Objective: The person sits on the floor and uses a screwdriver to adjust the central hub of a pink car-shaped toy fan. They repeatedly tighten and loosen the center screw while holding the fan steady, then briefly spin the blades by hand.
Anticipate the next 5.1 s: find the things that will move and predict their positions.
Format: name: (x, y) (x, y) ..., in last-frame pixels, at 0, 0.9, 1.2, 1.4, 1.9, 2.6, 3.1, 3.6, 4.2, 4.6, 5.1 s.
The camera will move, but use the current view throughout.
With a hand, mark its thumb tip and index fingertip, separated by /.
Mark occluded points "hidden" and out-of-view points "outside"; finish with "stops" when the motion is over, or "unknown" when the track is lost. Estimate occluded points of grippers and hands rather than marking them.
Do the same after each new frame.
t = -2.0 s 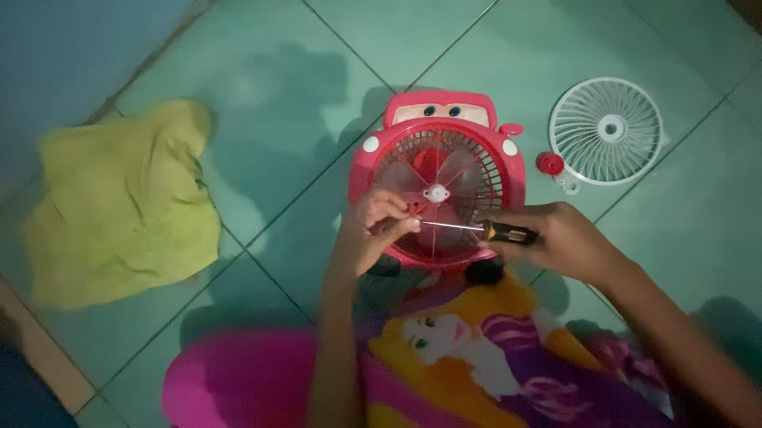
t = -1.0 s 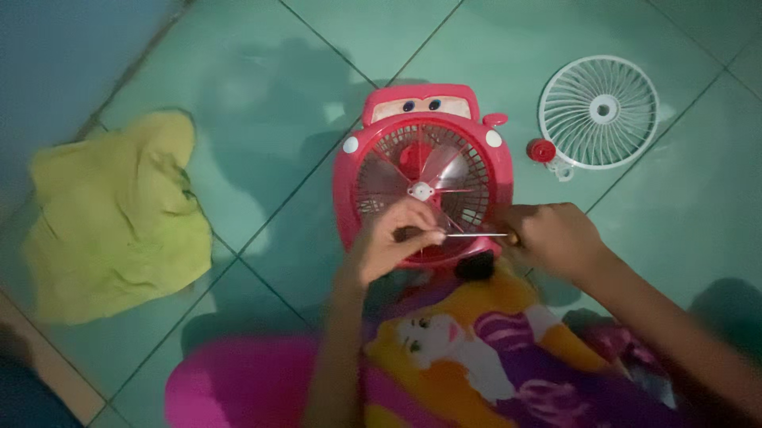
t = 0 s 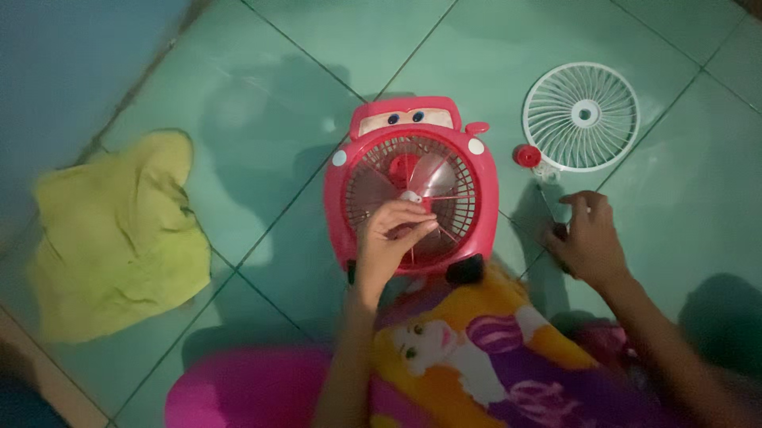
black and yellow screwdriver: (560, 229) (509, 232) (509, 232) (509, 232) (509, 232) (509, 232) (509, 232) (509, 232) (509, 232) (516, 213) (519, 207)
small metal screw: (436, 221) (447, 232) (456, 233) (462, 236) (478, 245) hidden hidden hidden hidden hidden hidden
left hand: (432, 227)/(426, 217) (439, 235)/(436, 221) (447, 240)/(440, 214) (454, 244)/(445, 216) (479, 257)/(473, 221) (375, 205)/(366, 195) (373, 203)/(364, 192) (369, 203)/(359, 191) (346, 208)/(329, 187) stops
right hand: (548, 232)/(566, 197) (458, 233)/(453, 231) (463, 235)/(463, 232) (469, 238)/(468, 239) (486, 246)/(476, 245) (572, 177)/(575, 172) (562, 177)/(564, 171) (556, 176)/(560, 171) (513, 241)/(533, 237) (515, 228)/(528, 215) (524, 217)/(535, 205)

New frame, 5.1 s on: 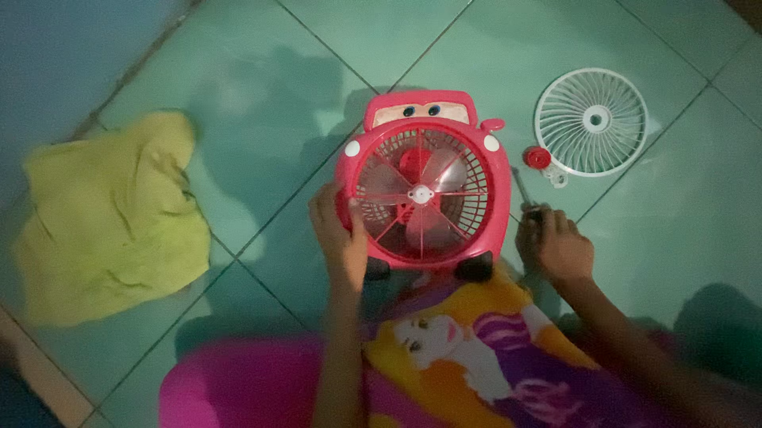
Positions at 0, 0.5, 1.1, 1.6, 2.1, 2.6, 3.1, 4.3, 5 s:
black and yellow screwdriver: (531, 212) (539, 174) (451, 181) (439, 186) (433, 183) (419, 185) (418, 188) (411, 190) (412, 188)
left hand: (355, 203)/(338, 181) (355, 208)/(336, 187) (363, 214)/(338, 188) (362, 214)/(339, 189) (362, 211)/(338, 189) (362, 213)/(330, 195) (361, 215)/(326, 195) (357, 219)/(320, 199) (364, 219)/(331, 197)
right hand: (532, 222)/(543, 211) (540, 188)/(541, 175) (470, 198)/(460, 169) (465, 198)/(441, 175) (456, 194)/(434, 166) (432, 205)/(422, 191) (417, 183)/(423, 148) (401, 183)/(400, 149) (396, 209)/(383, 171)

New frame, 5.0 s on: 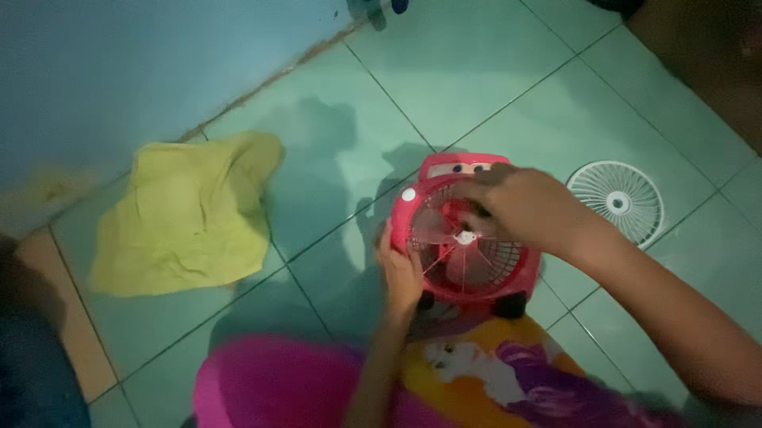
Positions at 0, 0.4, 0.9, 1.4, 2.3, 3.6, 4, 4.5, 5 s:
black and yellow screwdriver: (477, 212) (483, 208) (490, 212) (496, 205) (493, 201) (494, 207) (486, 209) stops
left hand: (412, 244)/(388, 220) (416, 240)/(399, 217) (412, 229)/(401, 217) (413, 232)/(398, 215) (408, 231)/(398, 209) (406, 230)/(389, 207) (406, 233)/(388, 211) (407, 231)/(394, 208) (412, 229)/(397, 204)
right hand: (464, 226)/(456, 196) (475, 221)/(482, 187) (486, 201)/(502, 177) (485, 208)/(505, 178) (473, 198)/(498, 167) (481, 204)/(497, 167) (471, 212)/(479, 174) (476, 198)/(488, 175) (464, 207)/(473, 182)

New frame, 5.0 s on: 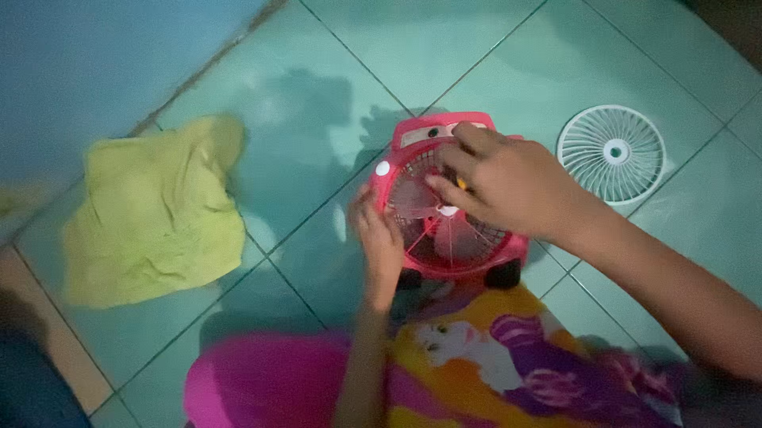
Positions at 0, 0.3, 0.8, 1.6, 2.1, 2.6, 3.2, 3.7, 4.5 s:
left hand: (391, 210)/(371, 185) (388, 210)/(360, 189) (388, 212)/(368, 185) (386, 213)/(359, 190) (389, 212)/(362, 188) (389, 212)/(370, 189) (387, 210)/(364, 187) (388, 218)/(365, 192) (389, 218)/(360, 196)
right hand: (434, 187)/(442, 157) (430, 183)/(456, 155) (433, 184)/(455, 155) (443, 177)/(447, 138) (441, 195)/(444, 141) (446, 186)/(450, 142) (429, 200)/(458, 163) (446, 186)/(446, 149) (439, 190)/(478, 170)

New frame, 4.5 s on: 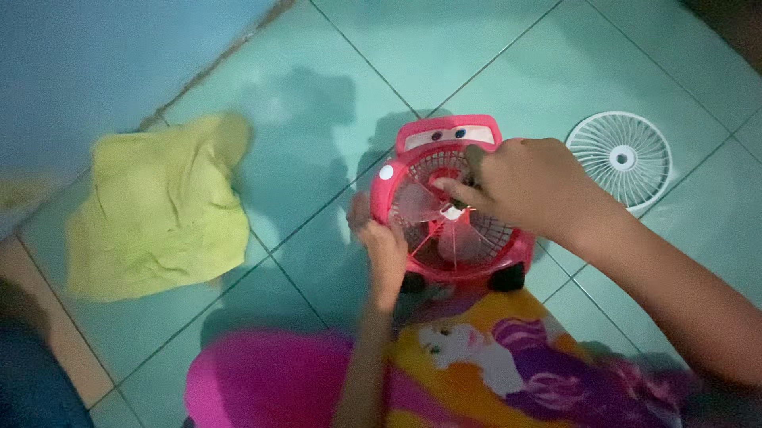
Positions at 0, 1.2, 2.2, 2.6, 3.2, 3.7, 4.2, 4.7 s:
right hand: (447, 192)/(486, 173) (452, 201)/(452, 143) (453, 185)/(469, 145) (451, 211)/(445, 141) (461, 191)/(495, 169) (467, 195)/(481, 159) (455, 190)/(473, 169) (458, 209)/(461, 156)

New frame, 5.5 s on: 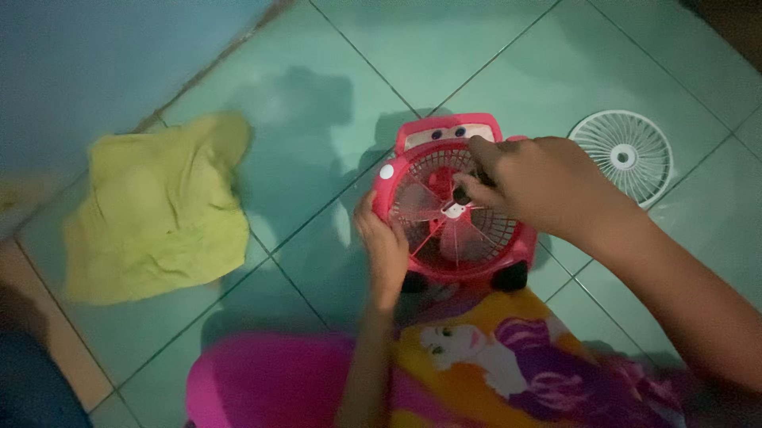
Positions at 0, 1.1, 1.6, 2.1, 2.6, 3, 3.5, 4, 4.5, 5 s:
right hand: (462, 184)/(479, 158) (450, 195)/(462, 154) (456, 189)/(480, 159) (456, 189)/(474, 162) (454, 187)/(478, 168) (455, 196)/(472, 143) (458, 198)/(471, 154) (461, 186)/(474, 156) (464, 198)/(474, 145) (457, 206)/(462, 153)

